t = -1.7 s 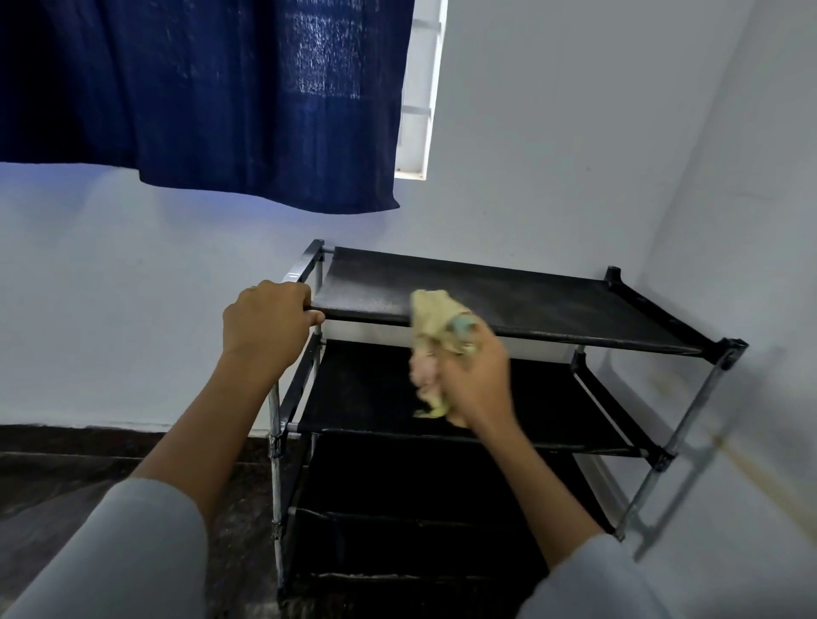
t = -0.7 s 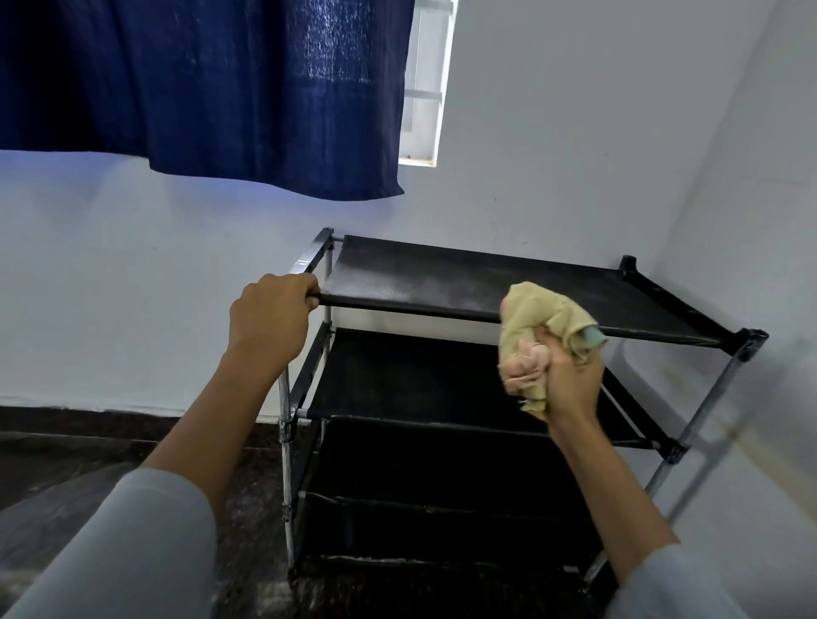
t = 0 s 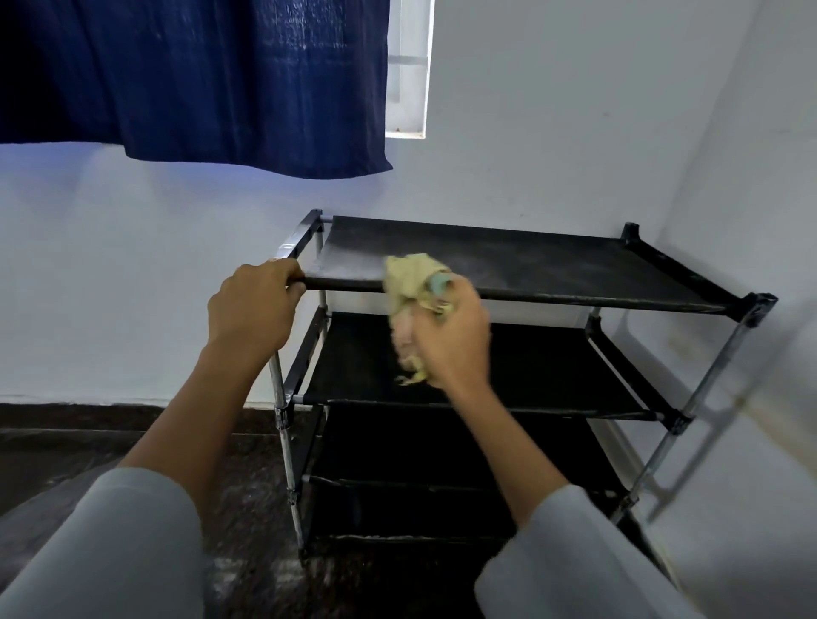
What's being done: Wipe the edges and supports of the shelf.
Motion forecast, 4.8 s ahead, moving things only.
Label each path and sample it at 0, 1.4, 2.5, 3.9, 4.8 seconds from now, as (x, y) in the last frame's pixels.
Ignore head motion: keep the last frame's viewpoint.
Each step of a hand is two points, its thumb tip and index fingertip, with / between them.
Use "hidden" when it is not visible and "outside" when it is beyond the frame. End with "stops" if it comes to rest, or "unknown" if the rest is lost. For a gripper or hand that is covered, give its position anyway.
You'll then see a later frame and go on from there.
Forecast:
pale yellow cleaning cloth: (416, 304) (520, 254) (506, 305) (532, 324) (722, 327)
left hand: (296, 273)/(297, 273) (421, 297)/(403, 270) (456, 289)/(442, 289) (469, 296)/(469, 286) (554, 315)/(555, 282)
right hand: (417, 307)/(425, 276) (516, 255)/(539, 248) (504, 333)/(517, 279) (512, 346)/(542, 295) (699, 326)/(726, 309)

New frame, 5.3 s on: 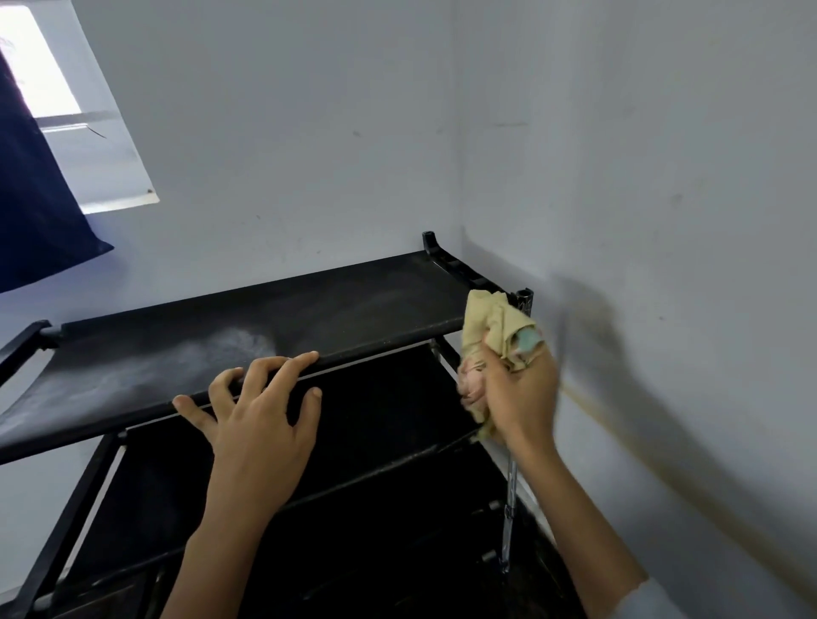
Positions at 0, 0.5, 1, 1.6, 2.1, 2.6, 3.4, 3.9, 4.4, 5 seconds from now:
pale yellow cleaning cloth: (493, 342) (450, 383) (460, 379) (456, 376) (364, 364) (343, 364) (344, 379) (330, 541) (129, 588) (70, 596)
left hand: (314, 388)/(315, 350) (311, 392)/(312, 356) (310, 396)/(313, 357) (307, 396)/(312, 355) (306, 395)/(313, 351) (308, 397)/(310, 354) (300, 408)/(297, 339) (128, 522)/(164, 498) outside/(45, 585) outside/(60, 577)
right hand: (485, 343)/(494, 328) (449, 393)/(449, 371) (454, 370)/(460, 357) (451, 374)/(459, 348) (373, 392)/(352, 323) (344, 361)/(348, 354) (341, 379)/(340, 355) (306, 507)/(304, 507) outside/(102, 590) outside/(66, 578)

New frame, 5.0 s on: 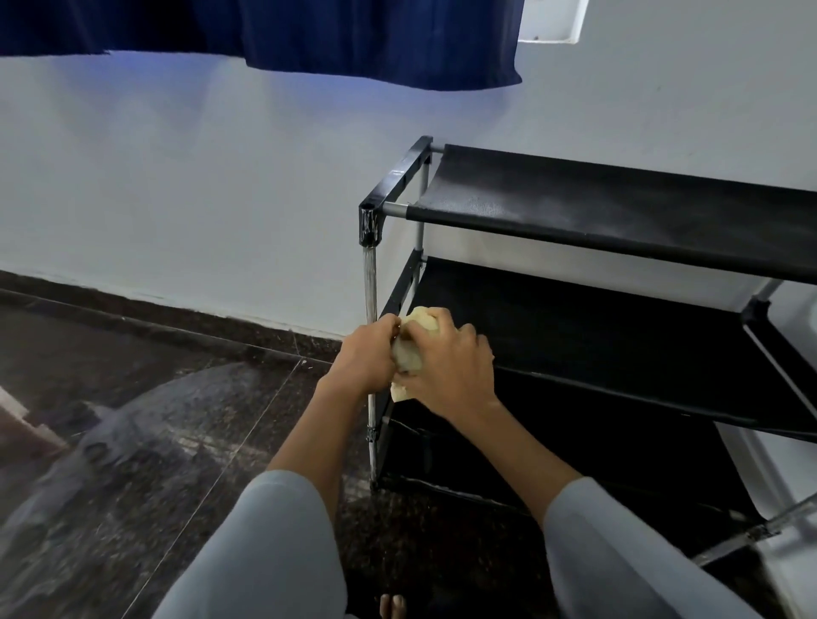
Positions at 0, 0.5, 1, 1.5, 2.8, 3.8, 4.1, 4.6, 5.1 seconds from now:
pale yellow cleaning cloth: (411, 347) (442, 353) (518, 378) (414, 354) (474, 375) (516, 391) (439, 371) (666, 424) (500, 377)
left hand: (389, 363)/(397, 332) (378, 364)/(403, 329) (377, 353)/(411, 328) (392, 349)/(407, 330) (385, 355)/(408, 330) (382, 376)/(407, 331) (403, 365)/(408, 350) (428, 408)/(415, 328) (432, 416)/(440, 332)
right hand: (386, 373)/(409, 334) (417, 324)/(412, 322) (506, 391)/(494, 357) (407, 347)/(427, 349) (458, 349)/(473, 346) (488, 350)/(507, 339) (436, 339)/(447, 337) (640, 385)/(656, 370) (498, 363)/(505, 350)

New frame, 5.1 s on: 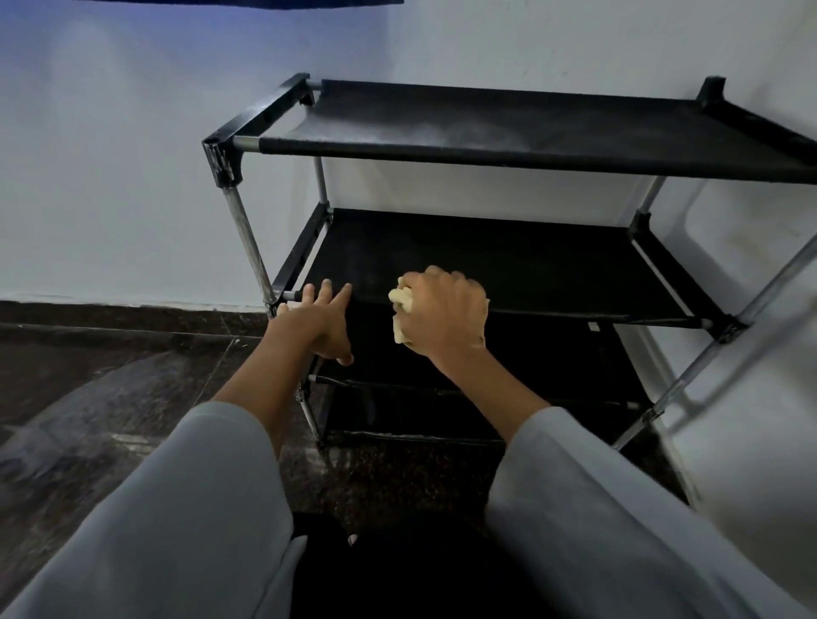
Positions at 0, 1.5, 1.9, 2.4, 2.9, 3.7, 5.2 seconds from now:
pale yellow cleaning cloth: (405, 313) (541, 327) (401, 307) (588, 325) (571, 337) (618, 333) (550, 336)
left hand: (345, 362)/(346, 280) (332, 346)/(352, 281) (320, 343)/(351, 282) (328, 341)/(345, 276) (344, 340)/(357, 280) (400, 353)/(356, 291) (477, 376)/(501, 298)
right hand: (401, 299)/(408, 287) (519, 304)/(534, 291) (396, 301)/(406, 291) (570, 312)/(582, 303) (548, 300)/(560, 290) (614, 296)/(630, 292) (552, 350)/(562, 302)

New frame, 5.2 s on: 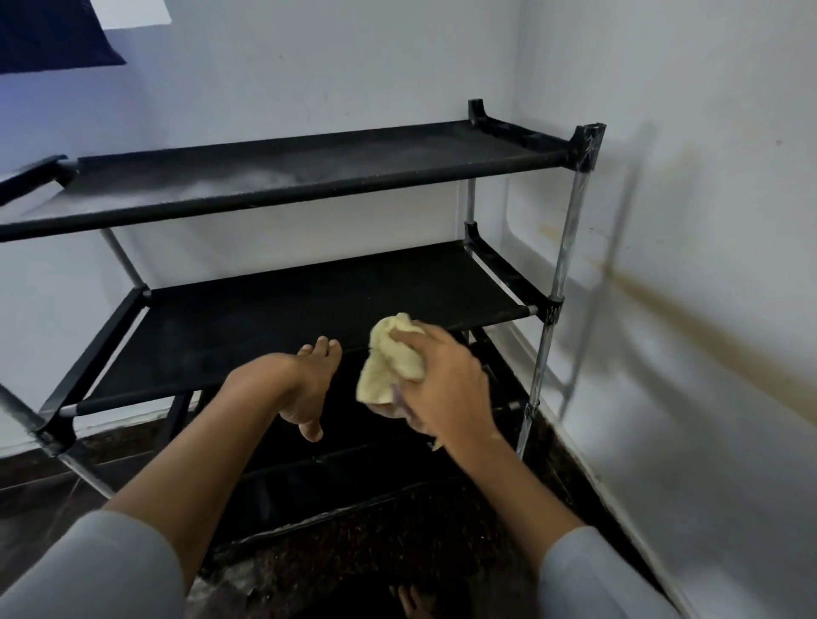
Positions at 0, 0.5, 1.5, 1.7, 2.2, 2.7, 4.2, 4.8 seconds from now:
pale yellow cleaning cloth: (389, 365) (384, 354) (372, 366) (476, 340) (380, 362) (501, 342) (350, 430) (360, 528)
left hand: (318, 434)/(334, 338) (322, 430)/(331, 337) (312, 439)/(333, 337) (314, 438)/(333, 337) (325, 437)/(332, 336) (329, 430)/(335, 338) (311, 448)/(330, 360) (153, 575)/(176, 489)
right hand: (395, 378)/(391, 327) (369, 358)/(386, 331) (381, 378)/(372, 340) (488, 341)/(476, 311) (385, 354)/(381, 336) (511, 327)/(500, 295) (340, 406)/(331, 374) (336, 528)/(352, 500)

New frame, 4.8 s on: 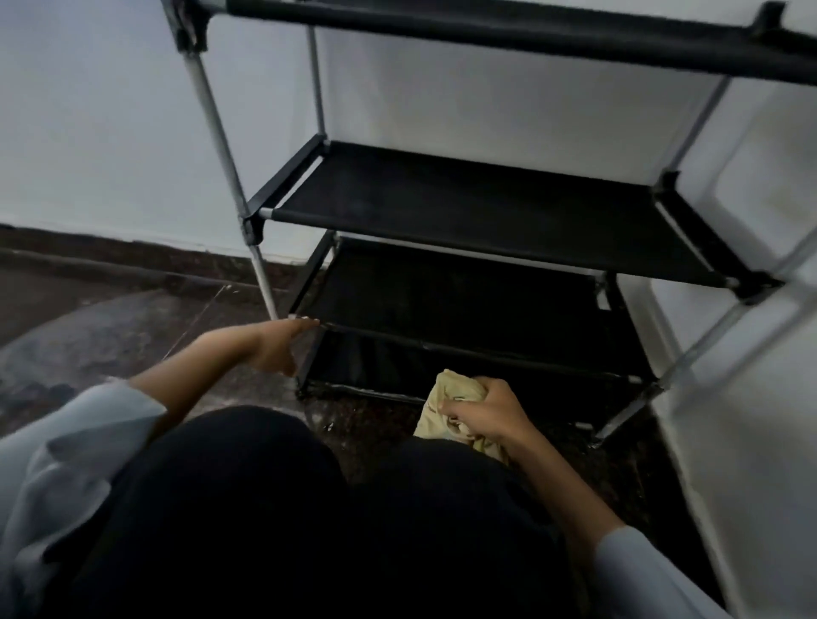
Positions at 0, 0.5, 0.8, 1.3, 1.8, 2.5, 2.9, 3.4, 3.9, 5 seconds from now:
pale yellow cleaning cloth: (453, 415) (319, 329) (312, 324) (373, 344) (320, 327) (315, 331) (331, 333) (378, 344) (331, 339) (300, 325)
left hand: (288, 371)/(314, 316) (274, 340)/(289, 316) (282, 350)/(295, 320) (300, 349)/(295, 313) (299, 332)/(299, 315) (287, 354)/(301, 320) (298, 343)/(298, 318) (294, 350)/(290, 310) (289, 348)/(294, 313) (291, 346)/(305, 328)
right hand: (436, 404)/(451, 391) (304, 300)/(318, 275) (303, 338)/(321, 310) (377, 340)/(380, 327) (309, 298)/(323, 298) (295, 322)/(310, 311) (303, 305)/(314, 289) (368, 323)/(375, 313) (307, 306)/(319, 291) (285, 299)/(294, 293)

